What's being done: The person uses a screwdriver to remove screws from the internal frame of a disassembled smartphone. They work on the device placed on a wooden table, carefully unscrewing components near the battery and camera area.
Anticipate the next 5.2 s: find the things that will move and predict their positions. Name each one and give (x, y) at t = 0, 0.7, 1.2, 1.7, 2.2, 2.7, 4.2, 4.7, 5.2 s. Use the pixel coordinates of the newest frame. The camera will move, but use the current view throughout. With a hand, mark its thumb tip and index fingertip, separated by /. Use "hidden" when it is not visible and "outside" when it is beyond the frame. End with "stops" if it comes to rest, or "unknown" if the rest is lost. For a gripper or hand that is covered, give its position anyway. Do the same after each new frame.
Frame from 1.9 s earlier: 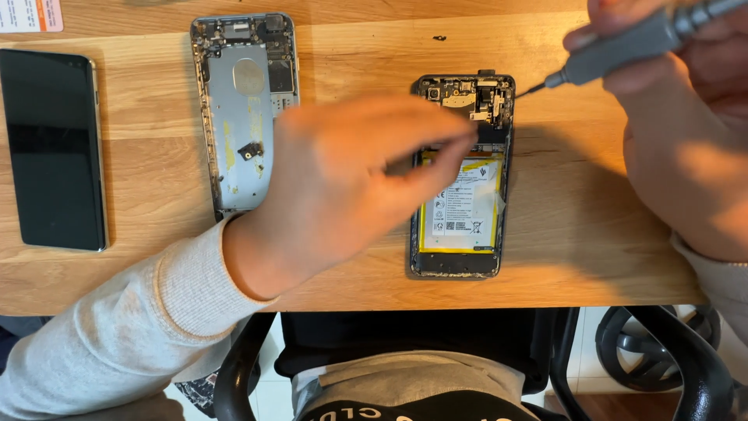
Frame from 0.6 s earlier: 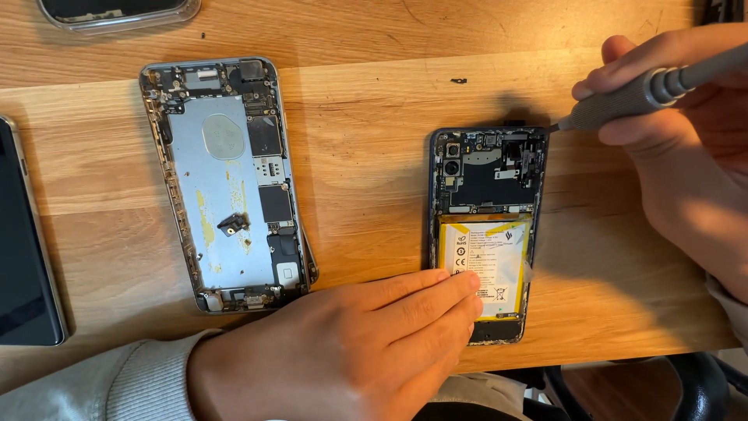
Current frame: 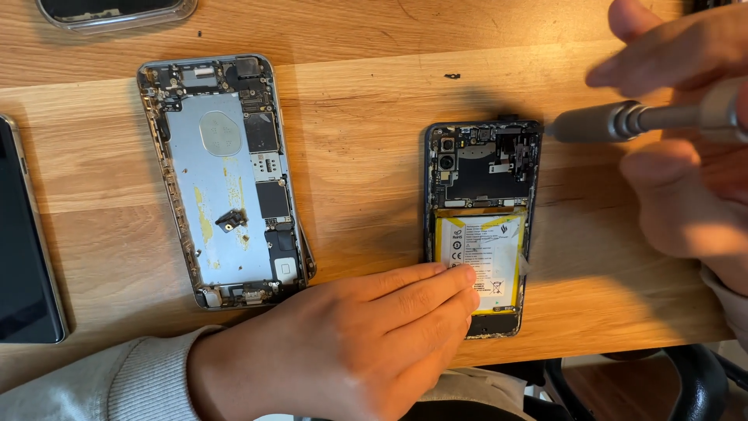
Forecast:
gray precision screwdriver: (631, 119) (635, 124) (625, 132) (487, 105) (315, 71) (238, 134) hidden (590, 165) (595, 159)
left hand: (443, 348)/(471, 316) (446, 348)/(465, 319) (452, 344)/(464, 322) (454, 344)/(446, 330) (443, 326)/(424, 352) (435, 344)/(402, 381) (440, 372)/(431, 363) (449, 342)/(444, 323) (441, 334)/(431, 335)
right hand: (648, 101)/(628, 84) (618, 113)/(653, 82) (670, 122)/(603, 157) unknown

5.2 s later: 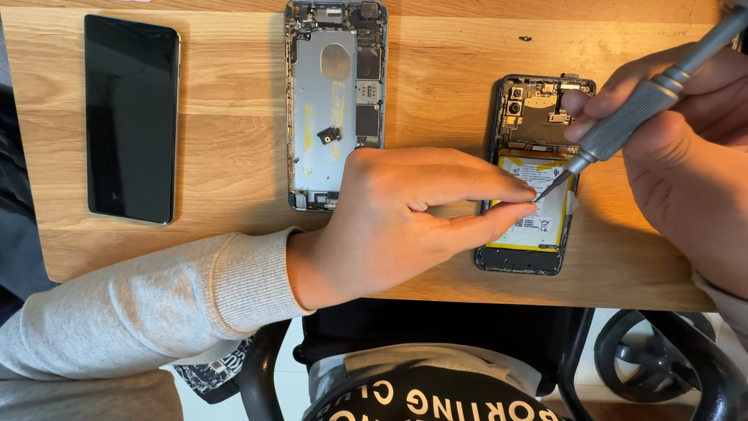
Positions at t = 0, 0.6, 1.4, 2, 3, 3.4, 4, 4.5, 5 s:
gray precision screwdriver: (657, 94) (695, 157) (677, 38) (652, 73) (615, 221) (610, 228) (605, 257) (606, 256) (599, 260)
left hand: (529, 208)/(525, 203) (533, 204)/(541, 184) (519, 272)/(516, 269) (515, 261)/(511, 256) (502, 200)/(506, 186) (502, 197)/(505, 187) (505, 201)/(503, 190) (504, 203)/(508, 185) (506, 208)/(513, 183)
right hand: (653, 132)/(603, 108) (650, 156)/(646, 145) (621, 49)/(632, 57) (597, 77)/(599, 85) (670, 205)/(583, 221) (659, 208)/(577, 225) (665, 298)/(600, 248) (656, 298)/(644, 270) (654, 301)/(633, 283)

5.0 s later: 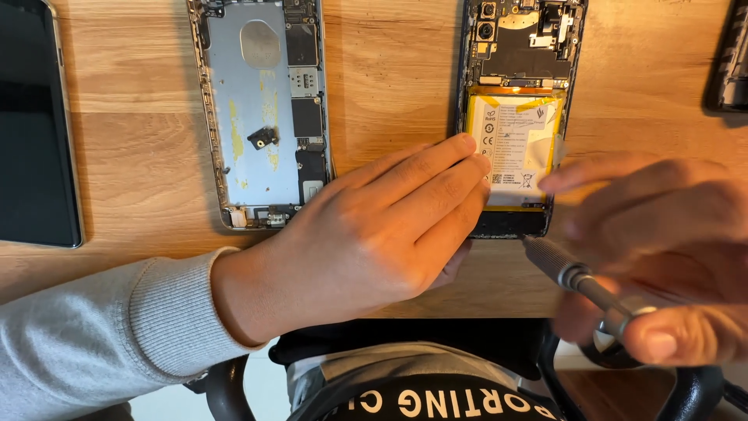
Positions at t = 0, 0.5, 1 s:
gray precision screwdriver: (579, 280) (573, 289) (578, 304)
right hand: (644, 348)/(617, 302) (630, 365)/(563, 273) (622, 365)/(536, 278)

